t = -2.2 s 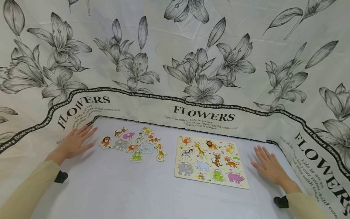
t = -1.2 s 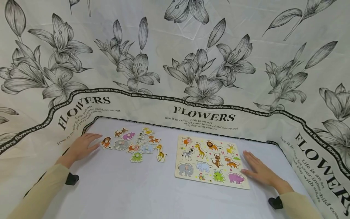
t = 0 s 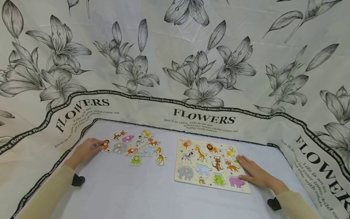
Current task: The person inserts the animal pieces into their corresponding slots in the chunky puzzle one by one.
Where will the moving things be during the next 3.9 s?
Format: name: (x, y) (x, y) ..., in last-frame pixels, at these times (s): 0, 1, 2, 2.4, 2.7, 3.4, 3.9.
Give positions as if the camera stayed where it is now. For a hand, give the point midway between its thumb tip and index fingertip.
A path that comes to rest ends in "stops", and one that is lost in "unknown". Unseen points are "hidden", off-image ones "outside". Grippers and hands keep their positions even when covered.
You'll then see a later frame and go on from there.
lion puzzle piece: (105, 145) (105, 146) (106, 146) (106, 146) (105, 146) (111, 148) (123, 149)
left hand: (109, 145) (112, 144) (112, 144) (112, 144) (110, 145) (116, 146) (128, 146)

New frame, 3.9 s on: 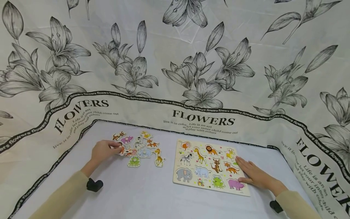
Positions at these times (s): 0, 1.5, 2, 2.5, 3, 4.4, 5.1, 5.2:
lion puzzle piece: (121, 150) (145, 150) (155, 150) (163, 150) (172, 151) (186, 149) (193, 148) (194, 148)
left hand: (126, 147) (151, 149) (159, 149) (168, 149) (176, 149) (191, 147) (199, 146) (199, 146)

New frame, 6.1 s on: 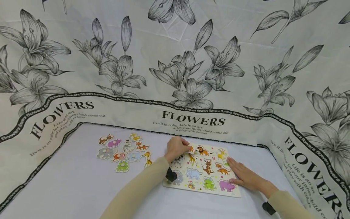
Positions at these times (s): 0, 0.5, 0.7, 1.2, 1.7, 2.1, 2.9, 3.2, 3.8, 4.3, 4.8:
lion puzzle piece: (190, 149) (197, 150) (198, 150) (202, 151) (204, 152) (204, 151) (205, 152) (205, 152) (205, 153) (205, 152) (203, 151)
left hand: (196, 146) (201, 147) (203, 147) (206, 148) (208, 149) (209, 149) (210, 149) (210, 150) (210, 151) (208, 150) (197, 147)

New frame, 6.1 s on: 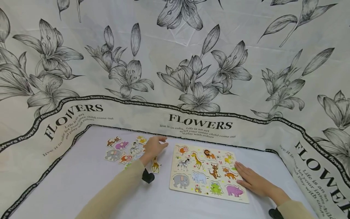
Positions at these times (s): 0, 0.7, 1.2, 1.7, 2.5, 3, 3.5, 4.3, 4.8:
small yellow animal puzzle piece: (142, 140) hidden hidden (141, 139) (142, 140) (143, 141) (143, 141) (145, 142) (150, 144)
left hand: (173, 140) (153, 135) (149, 136) (149, 137) (149, 139) (149, 138) (148, 139) (151, 140) (156, 142)

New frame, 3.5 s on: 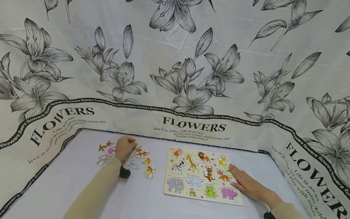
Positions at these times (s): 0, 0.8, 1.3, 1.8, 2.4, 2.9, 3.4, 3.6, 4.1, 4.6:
small yellow animal puzzle piece: (137, 144) (138, 145) (144, 147) (152, 150) (162, 151) (172, 152) (181, 155) (184, 155) (191, 157) (196, 157)
left hand: (142, 142) (144, 143) (150, 145) (158, 147) (168, 148) (177, 149) (186, 153) (190, 155) (196, 156) (201, 156)

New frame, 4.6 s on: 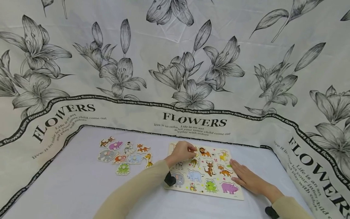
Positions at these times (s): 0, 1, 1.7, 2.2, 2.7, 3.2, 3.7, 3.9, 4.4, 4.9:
small yellow animal puzzle piece: (196, 153) (208, 155) (216, 154) (221, 156) (222, 155) (224, 156) stops
left hand: (201, 152) (213, 153) (221, 152) (225, 153) (226, 154) (228, 155) stops

